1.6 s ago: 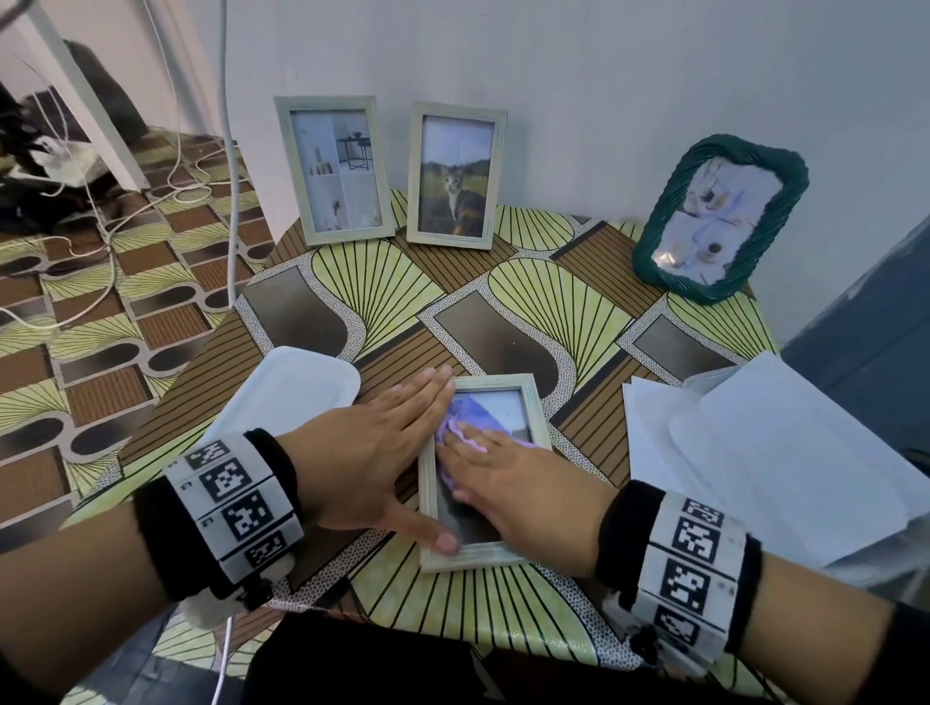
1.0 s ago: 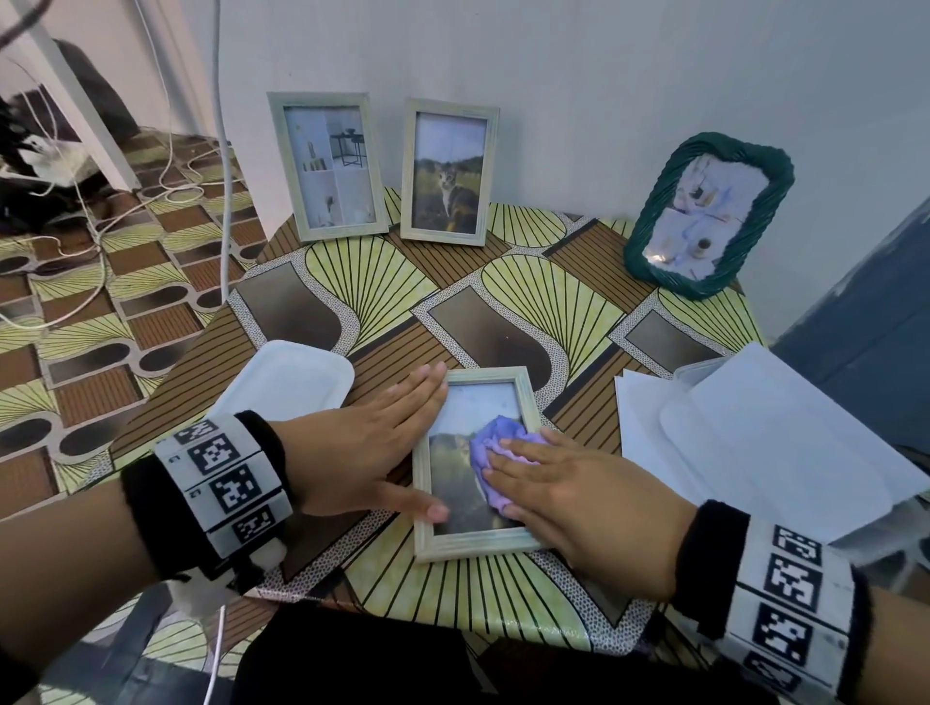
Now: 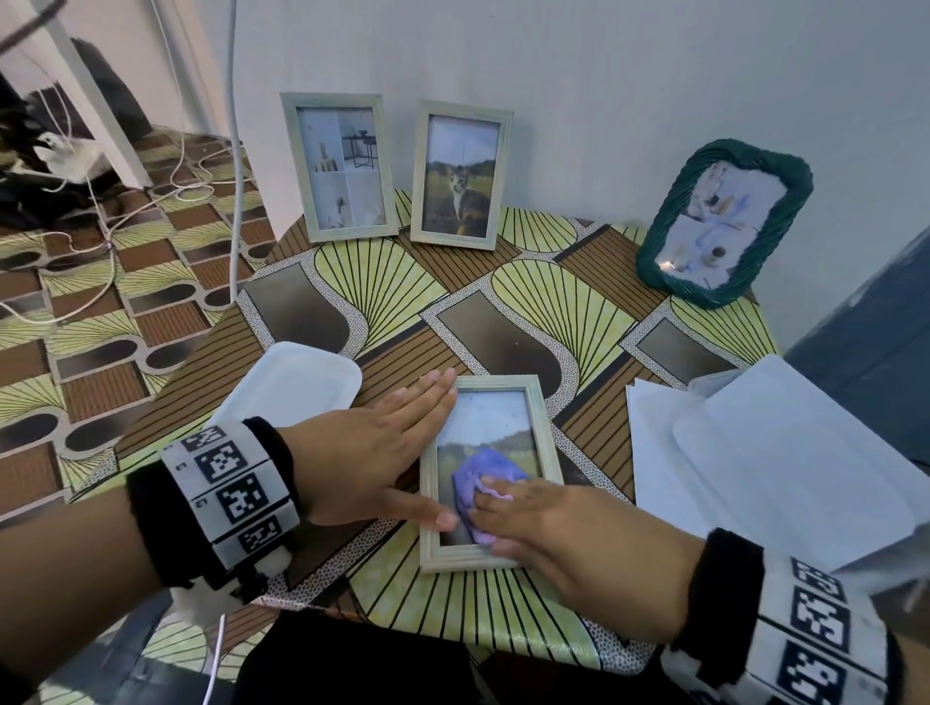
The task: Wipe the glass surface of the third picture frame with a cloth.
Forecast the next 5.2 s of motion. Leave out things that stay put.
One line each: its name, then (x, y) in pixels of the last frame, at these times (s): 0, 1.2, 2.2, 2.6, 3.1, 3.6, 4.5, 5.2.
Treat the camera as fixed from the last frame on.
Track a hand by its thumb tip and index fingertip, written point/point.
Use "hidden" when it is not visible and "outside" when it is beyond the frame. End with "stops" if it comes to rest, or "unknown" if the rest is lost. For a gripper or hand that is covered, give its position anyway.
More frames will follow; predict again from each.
purple cloth: (487, 487) (474, 493) (476, 416) (467, 436) (498, 490) (558, 517) (518, 488) (289, 401)
left hand: (453, 522)/(458, 390) (447, 526)/(455, 389) (451, 527)/(455, 383) (452, 527)/(455, 382) (448, 527)/(462, 385) (524, 535)/(534, 419) (531, 502)/(508, 501) (217, 448)/(316, 393)
right hand: (483, 535)/(458, 515) (477, 539)/(446, 527) (482, 427)/(472, 421) (462, 473)/(451, 458) (500, 520)/(480, 515) (595, 462)/(566, 450) (611, 429)/(563, 453) (531, 424)/(529, 419)

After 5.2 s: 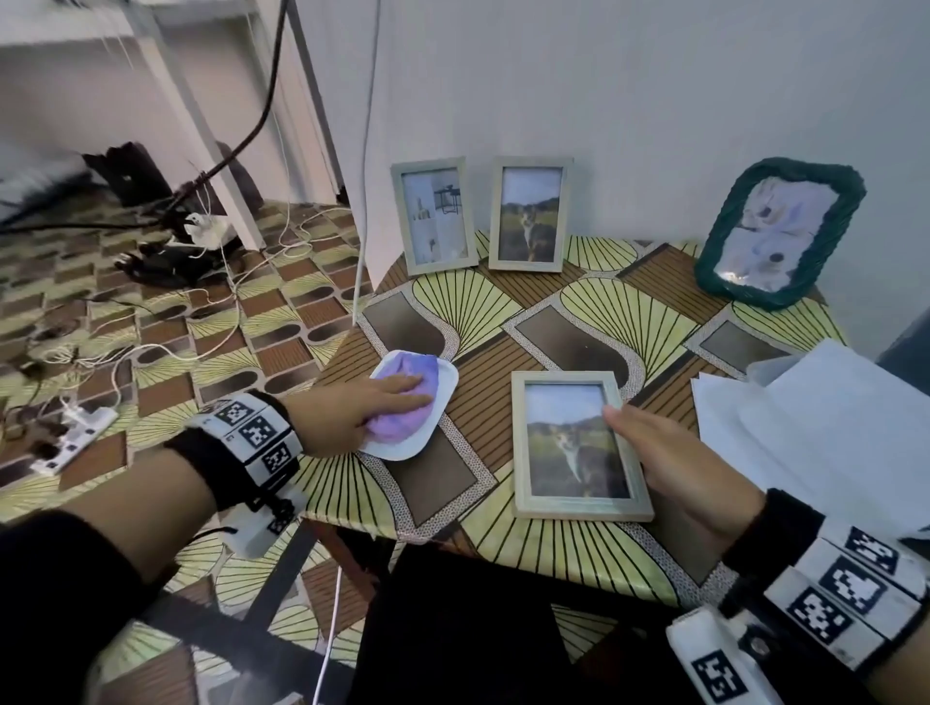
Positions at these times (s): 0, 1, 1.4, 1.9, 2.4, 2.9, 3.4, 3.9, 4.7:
pale wooden picture frame with cat photo: (574, 442) (572, 443) (607, 391) (642, 344) (649, 350) (657, 296) (658, 187) (649, 188) (645, 212)
left hand: (358, 424)/(426, 384) (541, 454)/(537, 402) (551, 403)/(538, 323) (583, 364)/(590, 265) (595, 352)/(609, 291) (594, 311)/(603, 230) (605, 196)/(603, 127) (610, 199)/(606, 159) (605, 226)/(615, 175)
right hand: (603, 399)/(601, 404) (615, 432)/(617, 409) (671, 366)/(663, 353) (703, 335)/(705, 308) (688, 345)/(682, 330) (717, 277)/(719, 253) (701, 193)/(731, 123) (683, 195)/(698, 142) (677, 230)/(694, 180)

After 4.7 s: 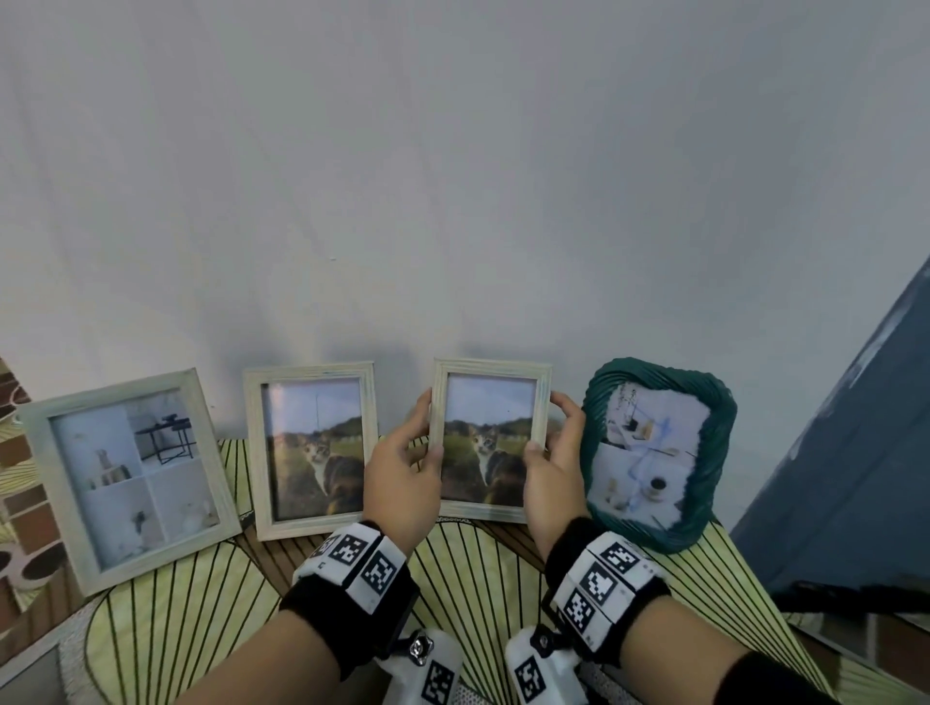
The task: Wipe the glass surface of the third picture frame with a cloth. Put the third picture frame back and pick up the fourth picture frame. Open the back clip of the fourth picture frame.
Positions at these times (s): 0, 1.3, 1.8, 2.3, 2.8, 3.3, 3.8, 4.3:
green woven-edge picture frame: (654, 455) (655, 453) (701, 379) (681, 500) outside outside outside outside
left hand: (437, 449)/(436, 387) (608, 432)/(611, 423) (618, 373)/(611, 324) unknown
right hand: (532, 449)/(541, 389) (732, 458)/(716, 460) (831, 412)/(826, 342) outside unknown

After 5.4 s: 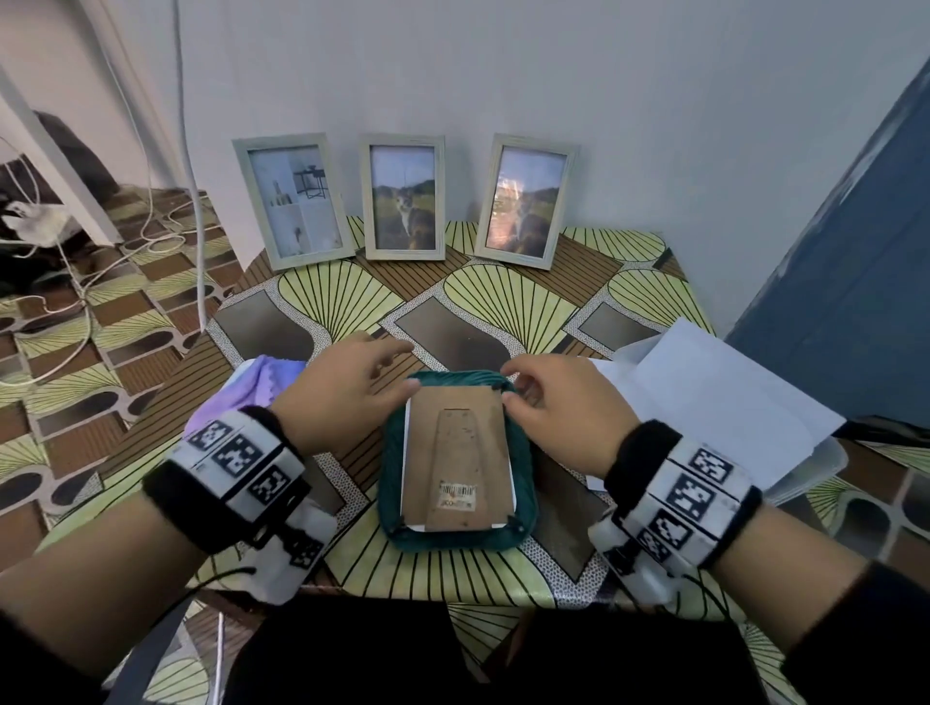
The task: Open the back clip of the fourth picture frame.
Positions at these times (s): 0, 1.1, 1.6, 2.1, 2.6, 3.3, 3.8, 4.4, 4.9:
green woven-edge picture frame: (456, 461) (457, 462) (453, 460) (454, 462) (456, 458) (455, 460) (460, 460) (464, 462) (486, 461)
brown backing board with stand: (456, 456) (450, 420) (448, 426) (456, 471) (446, 479) (442, 485) (454, 488) (483, 474) (398, 417)
left hand: (421, 381)/(420, 344) (422, 376)/(425, 373) (425, 381)/(427, 377) (387, 536)/(417, 518) (393, 542)/(407, 528) (400, 544)/(396, 531) (447, 452)/(456, 413) (477, 422)/(477, 429) (382, 359)/(432, 315)
right hand: (506, 390)/(498, 378) (497, 370)/(500, 379) (494, 393)/(489, 391) (529, 543)/(497, 532) (522, 540)/(516, 526) (503, 546)/(519, 516) (525, 461)/(518, 419) (520, 477)/(513, 407) (545, 467)/(528, 400)

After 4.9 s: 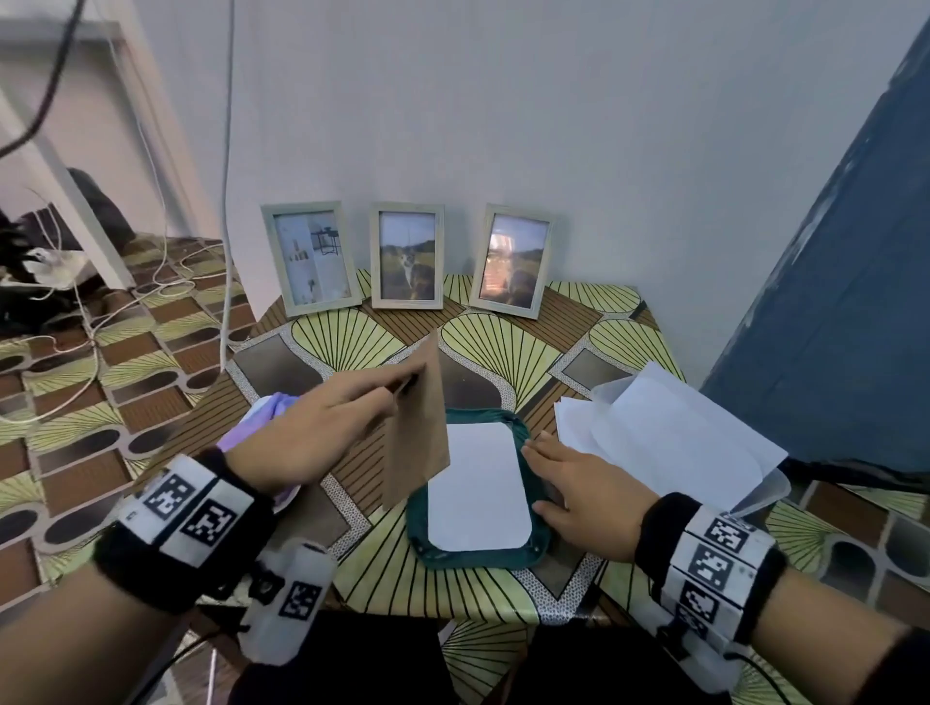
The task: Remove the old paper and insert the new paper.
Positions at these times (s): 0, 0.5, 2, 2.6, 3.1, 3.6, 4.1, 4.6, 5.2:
brown backing board with stand: (416, 422) (345, 513) (380, 519) stops
rounded white paper with printed front: (478, 486) (478, 486) (478, 484) (473, 481) (463, 470) (457, 427) (508, 386) (602, 452) (615, 458)
left hand: (389, 395)/(432, 358) (375, 490)/(376, 480) (460, 516)/(428, 467) (446, 503)/(432, 442) (439, 497)/(416, 453) (420, 416)/(431, 382) (470, 421)/(468, 350) (560, 465)/(553, 401) (592, 482)/(579, 425)
right hand: (529, 495)/(515, 435) (528, 495)/(517, 443) (519, 500)/(526, 446) (520, 503)/(521, 449) (520, 502)/(520, 451) (520, 476)/(517, 450) (629, 459)/(633, 390) (681, 462)/(665, 442) (660, 469)/(649, 448)

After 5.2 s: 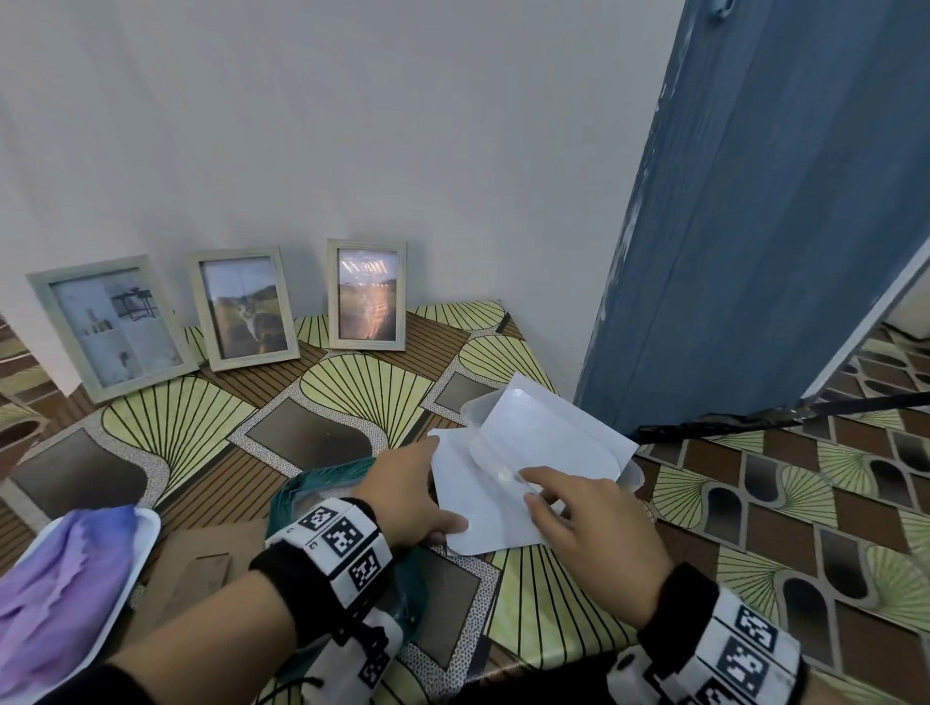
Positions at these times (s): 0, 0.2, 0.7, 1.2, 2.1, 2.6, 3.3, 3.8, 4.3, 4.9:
brown backing board with stand: (196, 581) (196, 581) (196, 581) (196, 581) (196, 581) (196, 581) (196, 581) (196, 581) (146, 642) (130, 636)
rounded white paper with printed front: (480, 494) (477, 496) (464, 467) stops
rounded glossy white paper: hidden hidden hidden (555, 439) (449, 439) (368, 539) (338, 559) stops
left hand: (469, 520)/(451, 460) (472, 522)/(449, 452) (498, 431)/(466, 380) (505, 459)/(470, 398) (310, 484)/(315, 446) (276, 638)/(271, 540) (274, 640)/(266, 538) (265, 625)/(261, 538) (214, 621)/(221, 577) (183, 594)/(211, 536)
right hand: (527, 493)/(515, 472) (519, 499)/(507, 477) (570, 438)/(577, 395) (596, 422)/(596, 410) (484, 458)/(493, 410) (393, 555)/(396, 474) (352, 579)/(340, 518) (347, 590)/(352, 518) (363, 575)/(368, 514) (370, 578)/(374, 520)

